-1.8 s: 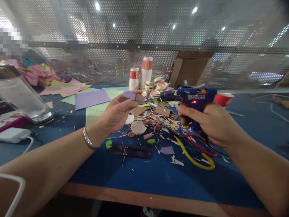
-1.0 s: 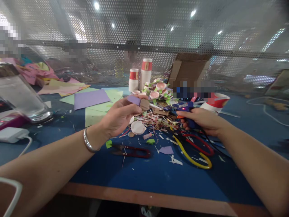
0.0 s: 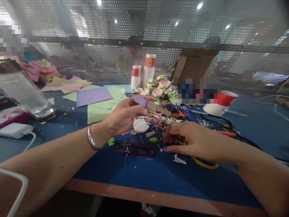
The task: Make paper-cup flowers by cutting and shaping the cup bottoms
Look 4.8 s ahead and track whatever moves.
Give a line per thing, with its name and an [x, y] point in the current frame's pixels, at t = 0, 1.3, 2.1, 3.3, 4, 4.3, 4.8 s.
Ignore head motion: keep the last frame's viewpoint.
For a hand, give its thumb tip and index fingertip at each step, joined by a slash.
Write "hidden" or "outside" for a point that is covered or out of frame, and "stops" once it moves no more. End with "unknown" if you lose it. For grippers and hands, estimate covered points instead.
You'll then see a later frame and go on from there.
cardboard disc with purple paper tab: [149, 105] [158, 114] [159, 118] [159, 123] stops
small purple paper tab: [166, 148] [173, 114] [171, 118] [170, 123] stops
left hand: [149, 113]/[155, 100] [161, 124]/[162, 107] [163, 128]/[163, 111] [164, 131]/[168, 116] [162, 133]/[167, 118] [162, 135]/[168, 118] [162, 136]/[168, 119]
right hand: [165, 150]/[167, 145] [174, 112]/[176, 110] [171, 116]/[174, 115] [167, 126]/[169, 119] [167, 127]/[168, 121] [165, 128]/[166, 122] [166, 130]/[166, 123]

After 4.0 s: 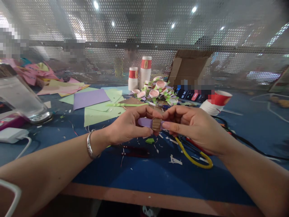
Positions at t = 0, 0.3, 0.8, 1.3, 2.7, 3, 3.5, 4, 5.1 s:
cardboard disc with purple paper tab: [154, 124] [154, 124] [155, 125] [155, 125] hidden [153, 124] [156, 112] [155, 115] [151, 130]
small purple paper tab: [163, 124] [164, 124] [165, 125] [165, 124] hidden hidden hidden hidden [162, 134]
white paper cup bottom: [137, 126] [137, 126] [137, 126] [137, 126] [137, 126] [137, 126] [137, 126] [136, 124] [149, 128]
left hand: [157, 134]/[161, 119] [157, 136]/[162, 119] [157, 137]/[162, 120] [157, 137]/[161, 121] [153, 127]/[160, 131] [151, 126]/[159, 128] [146, 133]/[148, 109] [137, 133]/[135, 120] [149, 140]/[156, 126]
right hand: [161, 128]/[162, 122] [159, 129]/[161, 123] [160, 131]/[161, 124] [161, 129]/[162, 125] [157, 135]/[157, 126] [155, 134]/[155, 124] [159, 123]/[161, 115] [159, 124]/[159, 116] [154, 135]/[150, 124]

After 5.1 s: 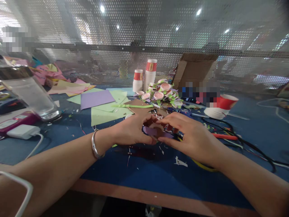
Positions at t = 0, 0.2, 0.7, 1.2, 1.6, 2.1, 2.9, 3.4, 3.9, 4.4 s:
cardboard disc with purple paper tab: [157, 131] [159, 131] [161, 127] [160, 122] [160, 124] [161, 126] [156, 124] [147, 111] [135, 98] [132, 99]
small purple paper tab: [168, 136] [170, 134] [170, 129] [170, 124] [169, 126] [167, 125] [164, 122] [153, 104] [138, 89] [134, 91]
white paper cup bottom: [156, 129] [157, 132] [162, 129] [160, 123] [161, 126] [162, 127] [157, 125] [150, 112] [138, 97] [134, 99]
left hand: [156, 141]/[162, 128] [158, 143]/[165, 127] [160, 142]/[165, 120] [161, 136]/[161, 116] [163, 138]/[163, 117] [164, 141]/[166, 119] [159, 124]/[159, 116] [149, 111]/[144, 110] [136, 97]/[129, 98] [134, 98]/[127, 99]
right hand: [160, 136]/[156, 125] [161, 135]/[157, 124] [168, 126]/[165, 116] [170, 122]/[168, 115] [168, 123]/[166, 118] [164, 126]/[164, 121] [165, 123]/[165, 118] [174, 119]/[174, 121] [167, 122]/[168, 125] [138, 121]/[136, 121]

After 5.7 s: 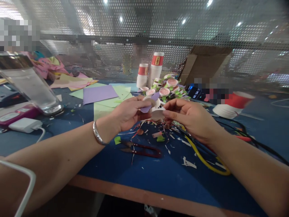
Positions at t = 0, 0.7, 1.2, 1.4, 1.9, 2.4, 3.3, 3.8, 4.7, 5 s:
cardboard disc with purple paper tab: [149, 104] [150, 101] [153, 104] [152, 110] hidden hidden [158, 119] [160, 118] [161, 113] [161, 117]
small purple paper tab: [156, 96] [155, 90] [158, 94] [160, 105] hidden hidden hidden hidden hidden hidden
white paper cup bottom: [153, 103] [151, 98] [152, 101] [154, 112] hidden hidden [158, 119] [160, 118] [159, 114] [160, 117]
white paper cup bottom: [158, 115] [161, 101] [164, 103] [169, 104] [160, 119] [161, 120] [163, 118] [165, 116] [167, 113] [169, 115]
left hand: [153, 103]/[151, 104] [153, 100]/[155, 100] [154, 103]/[155, 101] [155, 109]/[155, 106] [160, 121]/[164, 116] [163, 123]/[165, 117] [163, 109]/[165, 113] [164, 109]/[166, 111] [160, 106]/[165, 108] [164, 109]/[167, 111]
right hand: [160, 113]/[164, 110] [155, 116]/[160, 95] [162, 113]/[162, 91] [166, 112]/[164, 90] [163, 127]/[155, 108] [164, 128]/[154, 110] [165, 126]/[157, 107] [163, 125]/[158, 105] [163, 121]/[160, 103] [164, 123]/[160, 110]

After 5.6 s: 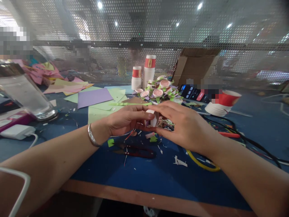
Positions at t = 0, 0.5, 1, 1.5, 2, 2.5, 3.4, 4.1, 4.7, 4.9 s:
left hand: [157, 116]/[159, 114] [156, 115]/[159, 112] [157, 117]/[160, 113] [156, 117]/[160, 113] [155, 118]/[161, 112] [155, 120]/[162, 113] [157, 120]/[163, 112] [151, 121]/[154, 114] [151, 119]/[153, 106] [150, 118]/[155, 107]
right hand: [155, 125]/[147, 109] [155, 122]/[149, 110] [156, 123]/[149, 109] [154, 124]/[148, 111] [155, 123]/[149, 111] [155, 125]/[149, 114] [155, 125]/[148, 115] [155, 119]/[152, 110] [160, 112]/[154, 112] [161, 111]/[154, 112]

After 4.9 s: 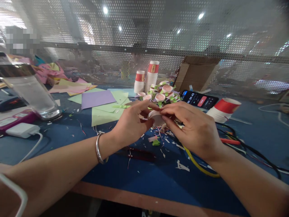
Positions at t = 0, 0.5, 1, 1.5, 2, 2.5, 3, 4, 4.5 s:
cardboard disc with purple paper tab: hidden hidden hidden hidden [161, 109] [154, 109] [153, 109] hidden hidden
white paper cup bottom: [155, 118] [156, 116] [156, 117] [157, 116] [156, 115] [156, 116] [155, 116] [156, 111] [154, 112]
white paper cup bottom: [158, 120] [158, 118] [157, 119] [158, 119] [157, 117] [157, 118] [157, 118] [157, 112] [155, 114]
left hand: [155, 122]/[159, 112] [157, 122]/[157, 111] [157, 123]/[157, 113] [160, 122]/[157, 113] [159, 121]/[152, 112] [160, 124]/[153, 112] [160, 121]/[155, 106] [157, 117]/[156, 107] [150, 116]/[161, 107]
right hand: [167, 116]/[160, 116] [166, 117]/[161, 117] [164, 115]/[165, 112] [161, 118]/[163, 110] [161, 119]/[164, 109] [165, 116]/[165, 112] [166, 116]/[162, 113] [164, 116]/[164, 108] [159, 112]/[164, 111]

